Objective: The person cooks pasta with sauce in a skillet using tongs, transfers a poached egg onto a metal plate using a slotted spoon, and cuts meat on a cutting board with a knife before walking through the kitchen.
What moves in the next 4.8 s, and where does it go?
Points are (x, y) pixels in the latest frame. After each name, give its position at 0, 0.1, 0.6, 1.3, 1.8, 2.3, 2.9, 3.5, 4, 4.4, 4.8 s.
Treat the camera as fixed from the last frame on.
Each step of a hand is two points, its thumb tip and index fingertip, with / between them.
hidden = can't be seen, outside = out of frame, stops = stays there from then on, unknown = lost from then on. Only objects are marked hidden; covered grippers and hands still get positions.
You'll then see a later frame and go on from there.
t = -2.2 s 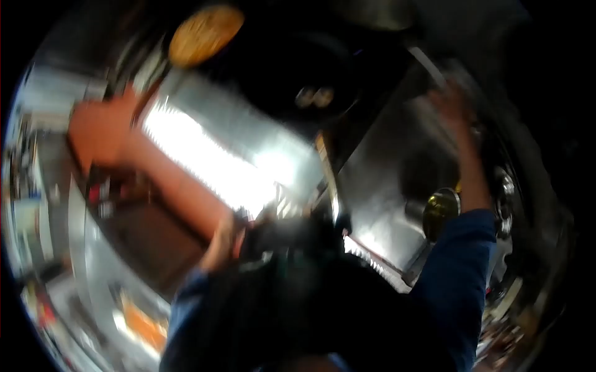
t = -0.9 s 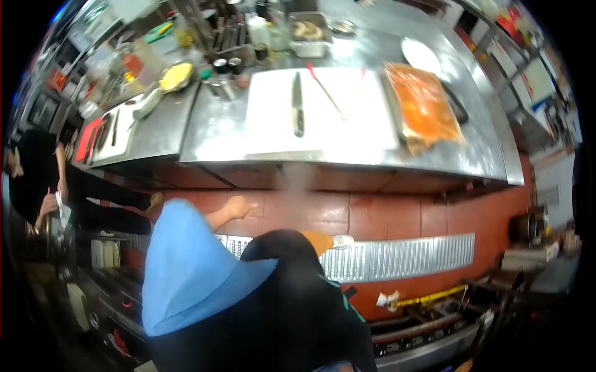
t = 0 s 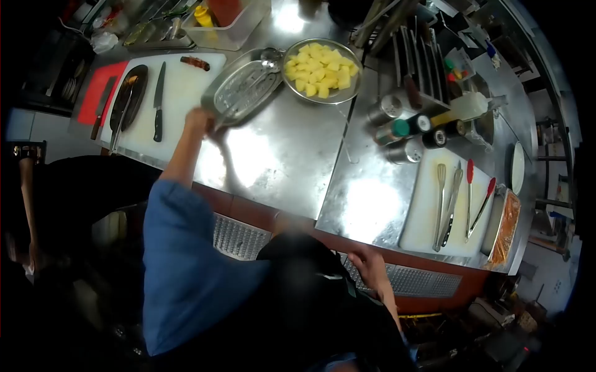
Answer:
oval metal plate: (242, 88) (232, 105) (363, 313) outside outside outside outside outside outside outside outside
slotted metal spoon: (244, 93) (233, 107) (275, 211) outside outside outside outside outside outside outside outside
left hand: (209, 112)/(210, 115) (210, 141)/(211, 142) (244, 245)/(239, 218) outside/(419, 369) outside outside outside outside outside outside outside
right hand: (350, 256)/(354, 244) (329, 240)/(332, 220) (269, 284)/(260, 277) outside outside outside outside outside outside outside outside

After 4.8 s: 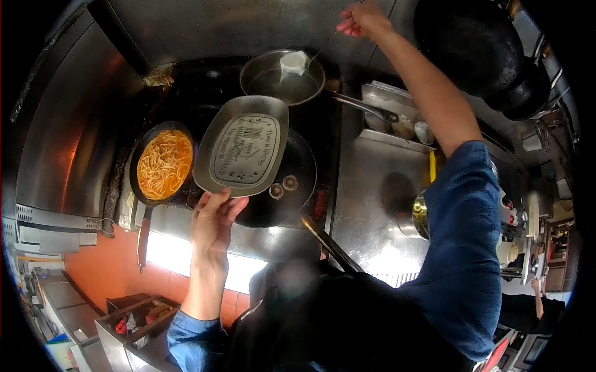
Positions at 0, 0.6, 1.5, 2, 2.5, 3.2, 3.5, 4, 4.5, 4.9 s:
oval metal plate: (241, 147) (262, 107) (303, 112) (257, 143) (168, 214) (174, 210) (176, 208) (179, 206) (182, 203) (185, 203)
slotted metal spoon: (315, 54) (323, 18) (354, 123) (318, 44) (297, 73) (320, 73) (314, 73) (301, 81) (296, 69) (297, 63)
large poached egg: (294, 62) (280, 36) (318, 113) (263, 141) (175, 219) (183, 216) (184, 215) (187, 213) (190, 212) (192, 212)
small poached egg: hidden hidden hidden hidden hidden (284, 100) (284, 100) (270, 97) (269, 86) (269, 78)
left hand: (225, 190)/(226, 183) (251, 140)/(256, 136) (288, 153)/(290, 146) (240, 198)/(243, 188) (173, 277)/(168, 263) (179, 272)/(175, 260) (179, 270)/(175, 258) (181, 268)/(176, 257) (183, 267)/(179, 256) (184, 268)/(181, 256)
right hand: (349, 9)/(342, 19) outside (380, 189)/(376, 170) (382, 40)/(372, 25) (311, 75)/(308, 74) (327, 54)/(325, 60) (326, 52)/(322, 59) (319, 52)/(315, 58) (319, 37)/(316, 44) (322, 24)/(318, 31)

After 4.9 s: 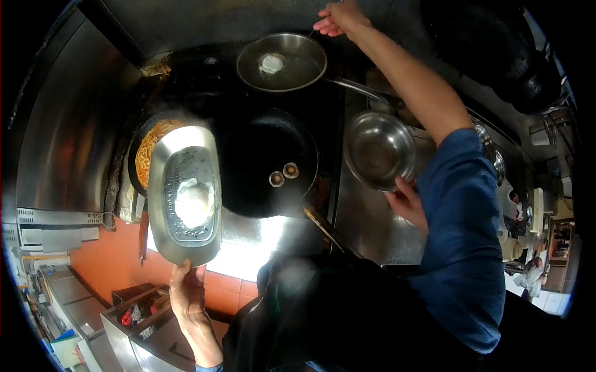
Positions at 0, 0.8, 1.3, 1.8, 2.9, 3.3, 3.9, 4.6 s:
oval metal plate: (185, 196) (195, 223) hidden hidden (191, 219) (187, 216) (246, 267) outside
slotted metal spoon: (300, 47) (302, 40) hidden hidden (367, 239) (428, 212) (291, 297) outside
large poached egg: (194, 204) (205, 226) hidden hidden (200, 223) (196, 222) (247, 268) outside
small poached egg: (271, 63) (282, 57) hidden hidden (344, 224) (368, 225) (368, 225) hidden
left hand: (187, 263)/(183, 251) (207, 290)/(200, 277) unknown
right hand: (326, 8)/(321, 15) outside unknown

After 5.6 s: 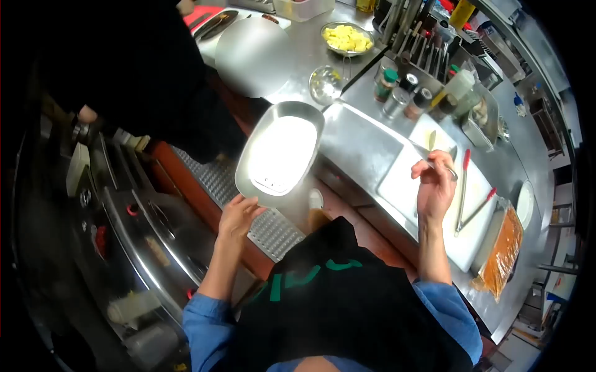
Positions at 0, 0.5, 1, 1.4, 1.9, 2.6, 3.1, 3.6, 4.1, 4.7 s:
oval metal plate: (280, 153) (273, 48) (314, 25) (328, 18) stops
slotted metal spoon: (372, 120) (376, 66) (342, 28) (327, 8) (327, 13) (327, 20) stops
large poached egg: (282, 153) (274, 52) (316, 31) (330, 23) stops
black oval tray: (216, 24) (216, 24) (216, 24) (216, 24) (216, 24) (216, 24) (217, 26) (223, 22) (285, 56) (295, 55)
steel slotted tongs: hidden (206, 33) (206, 33) (206, 33) (206, 33) (206, 33) (206, 33) (214, 29) (234, 50) (243, 36)
left hand: (254, 198)/(254, 189) (255, 71)/(256, 69) (295, 37)/(297, 37) (303, 28)/(305, 31) (221, 38)/(226, 44) (181, 55)/(183, 59) (196, 36)/(199, 36) (195, 32)/(201, 29) (248, 51)/(254, 51) (268, 16)/(270, 14)
right hand: (441, 160)/(430, 157) (416, 65)/(408, 66) (326, 2)/(324, 7) outside (296, 6)/(297, 6) (284, 20)/(295, 18) (218, 34)/(227, 33) (186, 45)/(202, 34) (199, 69)/(213, 67) (210, 58)/(225, 59)

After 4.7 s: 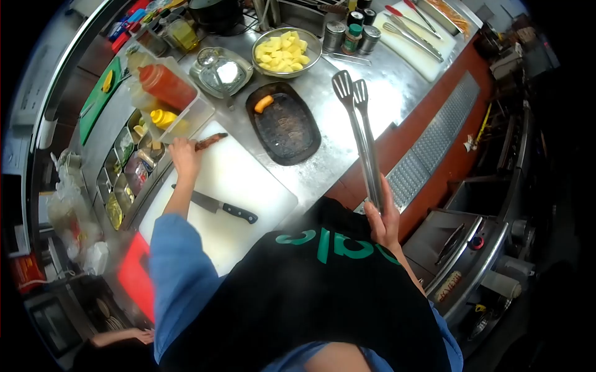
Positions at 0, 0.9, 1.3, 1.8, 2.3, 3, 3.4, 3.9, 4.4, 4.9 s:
steel slotted tongs: (361, 139) (227, 173) (239, 173) hidden hidden hidden hidden hidden hidden hidden
cooked meat strip: (209, 141) (295, 121) (295, 121) hidden hidden hidden hidden hidden hidden hidden
left hand: (199, 148)/(196, 145) (248, 219)/(236, 215) (285, 186)/(284, 186) (440, 168)/(435, 170) (451, 115)/(451, 115) (469, 117)/(468, 119) (486, 126)/(484, 125) (513, 140)/(509, 142) (523, 147)/(521, 149) (539, 178)/(536, 181)
right hand: (369, 203)/(384, 175) (258, 206)/(250, 178) (320, 202)/(314, 195) (441, 210)/(433, 205) (477, 166)/(473, 169) (546, 231)/(547, 235) (541, 226)/(540, 232) (543, 208)/(541, 214) (542, 212)/(541, 217) (543, 206)/(540, 213)

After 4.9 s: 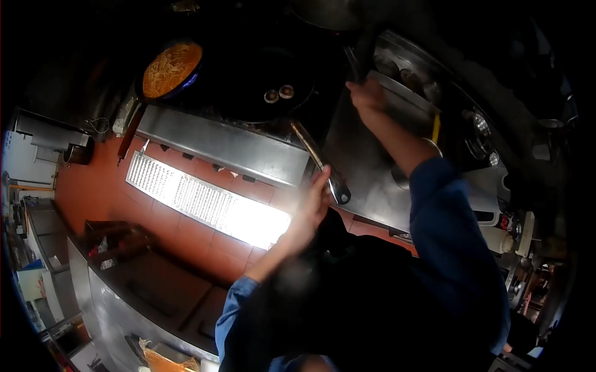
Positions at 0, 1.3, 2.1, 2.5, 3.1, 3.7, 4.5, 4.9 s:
steel saucepan: (326, 13) (328, 20) hidden hidden hidden hidden (313, 14) (313, 14)
large black frying pan: (265, 86) (269, 72) stops
slotted metal spatula: hidden hidden hidden hidden outside (187, 294) (303, 84) (290, 74)
left hand: (326, 170)/(332, 173) (262, 165)/(271, 172) (241, 181)/(263, 184) (266, 312)/(267, 309) outside (227, 351)/(221, 339) (209, 273)/(214, 269) (198, 277)/(204, 274)
right hand: (348, 83)/(361, 85) (360, 78)/(375, 71) (385, 173)/(382, 157) (263, 318)/(257, 304) outside (240, 331)/(238, 318) (329, 93)/(334, 91) (319, 85)/(321, 76)

